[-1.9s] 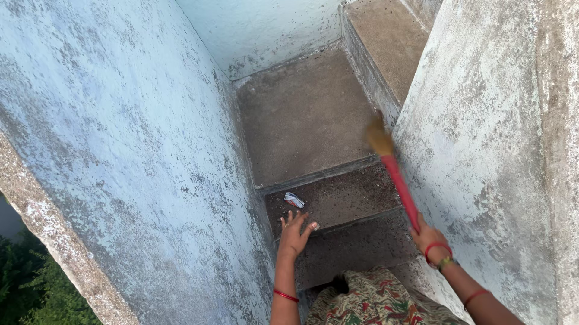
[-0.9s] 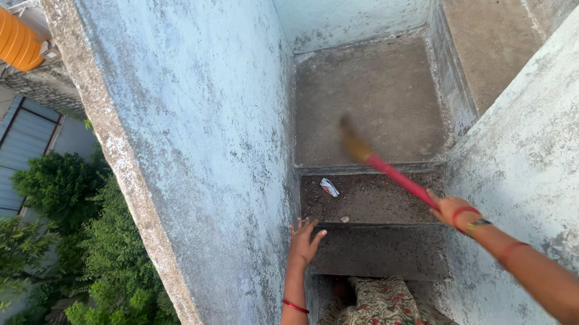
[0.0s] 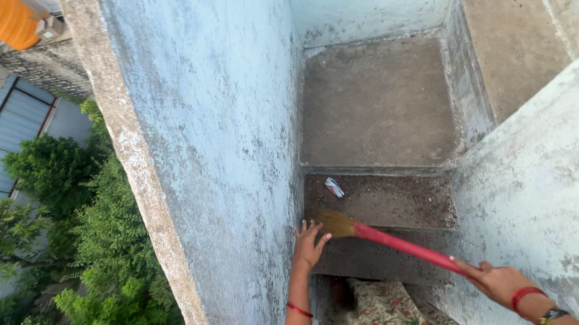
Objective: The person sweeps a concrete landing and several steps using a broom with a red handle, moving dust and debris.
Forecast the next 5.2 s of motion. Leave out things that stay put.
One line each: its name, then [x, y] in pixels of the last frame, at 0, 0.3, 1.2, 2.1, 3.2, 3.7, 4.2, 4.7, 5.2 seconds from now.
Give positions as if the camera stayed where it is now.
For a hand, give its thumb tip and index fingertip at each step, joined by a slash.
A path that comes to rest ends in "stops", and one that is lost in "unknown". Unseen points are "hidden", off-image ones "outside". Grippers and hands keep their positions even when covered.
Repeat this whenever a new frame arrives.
grass broom with red handle: [394, 243] [436, 128] [431, 120] [334, 118] [359, 206] [412, 199] [452, 220] [456, 170] [365, 164]
left hand: [330, 236]/[320, 225] [333, 232]/[324, 221] [339, 213]/[331, 208] [339, 218]/[331, 211] [331, 232]/[321, 221] [337, 228]/[328, 215] [341, 229]/[332, 215] [321, 223]/[312, 201] [242, 235]/[241, 203]
right hand: [462, 274]/[447, 252] [466, 187]/[473, 165] [439, 175]/[452, 165] [371, 142]/[363, 129] [412, 238]/[403, 217] [436, 254]/[445, 246] [457, 277]/[477, 260] [460, 227]/[479, 209] [408, 213]/[413, 191]

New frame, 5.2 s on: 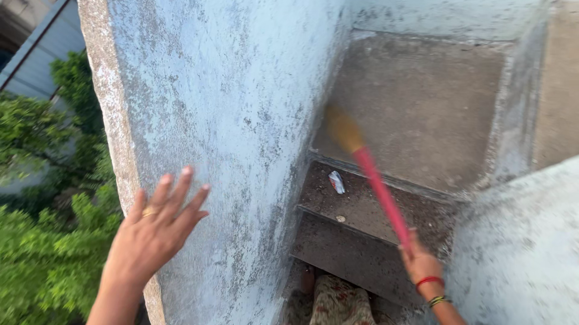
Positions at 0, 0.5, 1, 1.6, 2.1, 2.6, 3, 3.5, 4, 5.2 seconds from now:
grass broom with red handle: [374, 179] [451, 78] [373, 71] [396, 207] [418, 190] [467, 221] [401, 235] [417, 280] [437, 310] [423, 306]
left hand: [199, 218]/[207, 185] [212, 237]/[187, 206] [220, 238]/[200, 210] [212, 205]/[195, 175] [199, 195]/[188, 166] [195, 200]/[163, 159] [193, 177]/[156, 119] [223, 191]/[186, 132] [227, 196]/[186, 133] [298, 278]/[313, 220]
right hand: [400, 246]/[413, 225] [432, 104]/[442, 104] [394, 105]/[397, 94] [446, 275]/[448, 252] [425, 250]/[439, 229] [452, 280]/[472, 266] outside/[428, 309] outside outside outside

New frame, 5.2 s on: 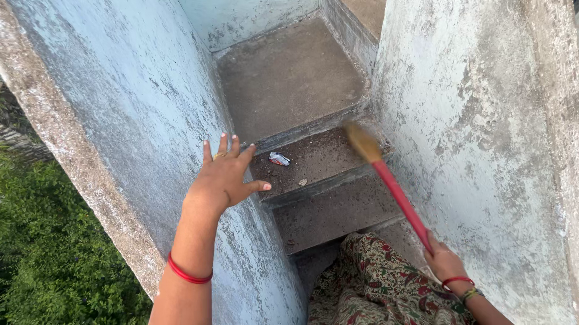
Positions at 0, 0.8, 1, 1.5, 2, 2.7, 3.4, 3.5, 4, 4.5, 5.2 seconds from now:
grass broom with red handle: [393, 187] [390, 206] [417, 189] [394, 200] [389, 182] [412, 173] [378, 178] [380, 187] [391, 216] [333, 217] [316, 204]
small beige-orange scrap: [302, 182] [302, 182] [302, 182] [281, 197] [293, 208] stops
left hand: [270, 189]/[250, 145] [287, 193]/[267, 147] [289, 196]/[272, 153] [326, 247]/[301, 214] [336, 250]/[311, 233] [344, 254]/[318, 239] [350, 251]/[325, 238] [351, 252]/[327, 238] [354, 255]/[329, 244] [355, 277]/[329, 269] [350, 277]/[321, 274]
right hand: [422, 248]/[428, 227] [431, 274]/[436, 248] [436, 248]/[442, 226] [448, 263]/[445, 237] [440, 235]/[437, 213] [450, 228]/[451, 208] [419, 227]/[419, 205] [425, 235]/[424, 213] [450, 270]/[444, 243] [381, 251]/[376, 244] [349, 234]/[352, 235]

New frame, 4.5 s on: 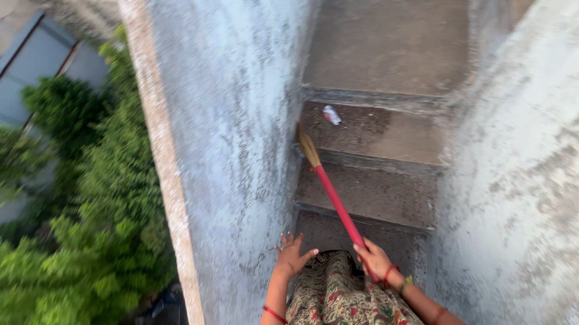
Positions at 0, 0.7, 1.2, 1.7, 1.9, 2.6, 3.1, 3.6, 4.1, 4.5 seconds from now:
grass broom with red handle: [330, 192] [322, 173] [320, 156] [309, 150] [301, 151] [291, 150] [304, 147] [309, 147] [296, 154] [306, 155]
crumpled white and red wrapper: [332, 116] [332, 116] [332, 116] [323, 108] [322, 113] [322, 113] [314, 112] [313, 111] [287, 111] [287, 111]
left hand: [317, 252]/[300, 233] [311, 249]/[290, 232] [293, 228]/[279, 210] [283, 221]/[273, 201] [284, 223]/[274, 201] [282, 225]/[278, 199] [278, 217]/[267, 189] [278, 217]/[266, 185] [270, 204]/[258, 178] [272, 204]/[259, 178]
right hand: [354, 245]/[355, 238] [336, 216]/[338, 218] [324, 201]/[331, 202] [308, 199]/[316, 197] [306, 189]/[311, 189] [295, 182]/[298, 184] [296, 177]/[297, 180] [290, 184]/[298, 183] [290, 186]/[294, 184] [291, 187]/[295, 189]

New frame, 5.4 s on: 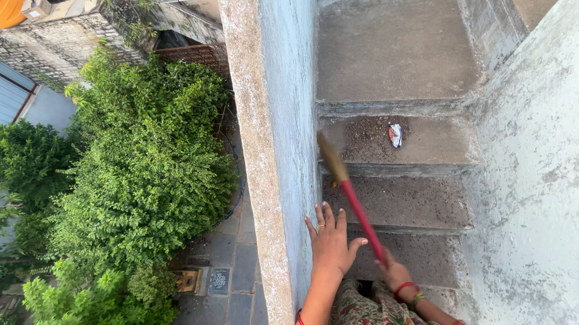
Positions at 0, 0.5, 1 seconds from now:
grass broom with red handle: [353, 200] [346, 189] [365, 190]
crumpled white and red wrapper: [395, 135] [395, 135] [413, 146]
right hand: [373, 257]/[381, 241] [365, 238]/[372, 221] [374, 241]/[383, 232]

